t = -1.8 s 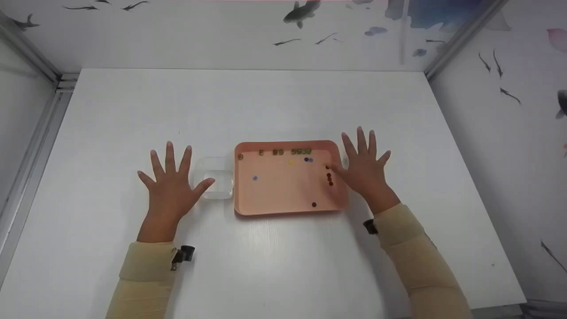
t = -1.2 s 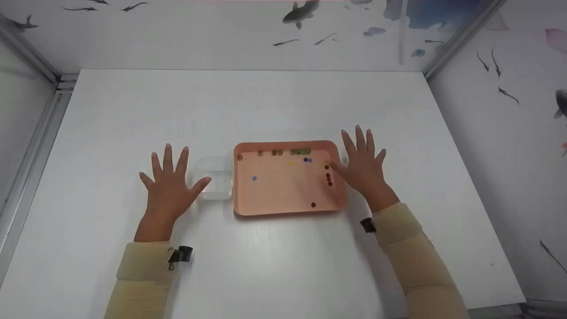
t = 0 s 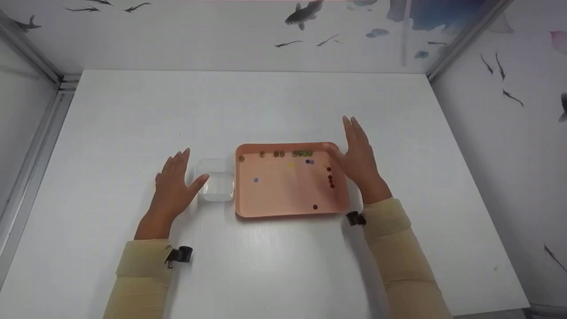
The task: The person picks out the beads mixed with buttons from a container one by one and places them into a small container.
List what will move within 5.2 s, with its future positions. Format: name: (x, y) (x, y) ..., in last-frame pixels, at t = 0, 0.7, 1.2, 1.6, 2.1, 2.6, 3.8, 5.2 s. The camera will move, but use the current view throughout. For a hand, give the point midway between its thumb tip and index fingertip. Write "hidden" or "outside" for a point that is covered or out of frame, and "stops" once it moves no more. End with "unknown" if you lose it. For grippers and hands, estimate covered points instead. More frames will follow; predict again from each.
right hand: (338, 133) (337, 124) (332, 124) (328, 124) (324, 129) (321, 138) (315, 150) (311, 154)

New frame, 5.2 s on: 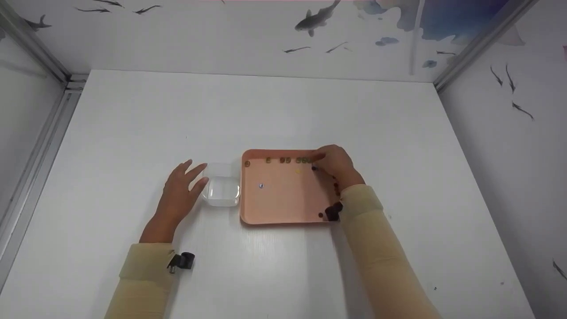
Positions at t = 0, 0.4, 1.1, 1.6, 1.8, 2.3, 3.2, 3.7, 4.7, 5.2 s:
olive-green translucent bead: (314, 159) (312, 159) (312, 159) (307, 158) (306, 157) (299, 152) (280, 152) (268, 153) (245, 162) (234, 165)
right hand: (317, 161) (317, 162) (318, 159) (312, 159) (310, 158) (303, 152) (283, 149) (271, 150) (250, 161) (239, 165)

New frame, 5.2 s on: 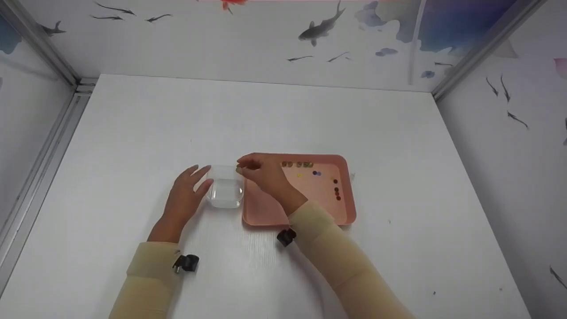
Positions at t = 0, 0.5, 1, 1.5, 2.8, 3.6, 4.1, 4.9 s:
olive-green translucent bead: (238, 167) (232, 169) (228, 174) (225, 179) (225, 205) stops
right hand: (242, 167) (235, 170) (232, 175) (229, 180) (230, 176) (247, 172) (260, 167) (279, 157)

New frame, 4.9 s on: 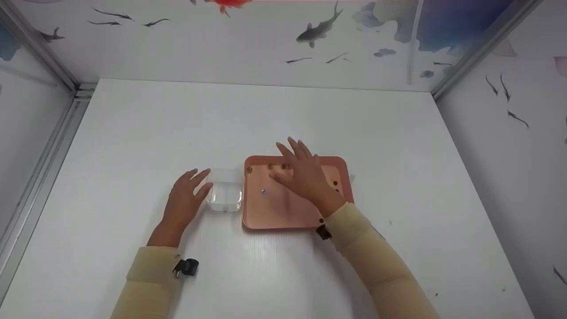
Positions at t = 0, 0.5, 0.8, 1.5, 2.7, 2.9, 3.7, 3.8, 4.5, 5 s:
right hand: (279, 159) (289, 152) (298, 148) (312, 142) (314, 154) (314, 155) (313, 165) stops

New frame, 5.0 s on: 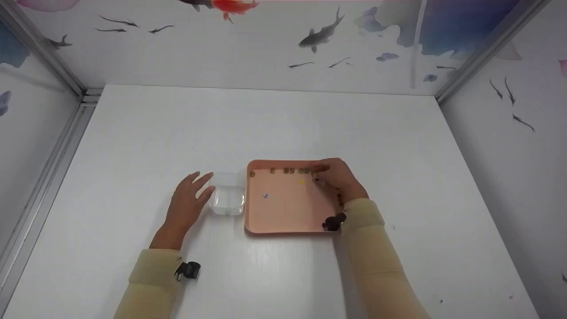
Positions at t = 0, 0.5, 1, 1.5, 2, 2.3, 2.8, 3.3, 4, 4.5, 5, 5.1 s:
olive-green translucent bead: (312, 171) (313, 171) (312, 171) (312, 171) (311, 170) (312, 170) (311, 168) (309, 165) (300, 164) (291, 164) (285, 165) (283, 165)
right hand: (316, 171) (316, 172) (316, 172) (316, 172) (316, 172) (316, 171) (315, 169) (312, 162) (303, 162) (297, 163) (288, 163) (287, 163)

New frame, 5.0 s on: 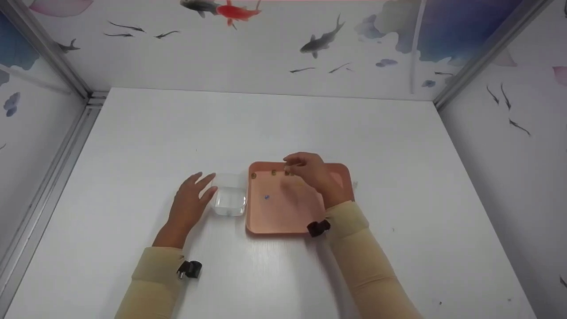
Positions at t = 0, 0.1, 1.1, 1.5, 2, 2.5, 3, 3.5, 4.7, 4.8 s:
olive-green translucent bead: (286, 167) (284, 167) (270, 170) (263, 171) (255, 172) (245, 174) (237, 178) (231, 182) (232, 199) (232, 199)
right hand: (289, 165) (288, 165) (274, 169) (268, 171) (258, 172) (249, 175) (241, 178) (235, 183) stops

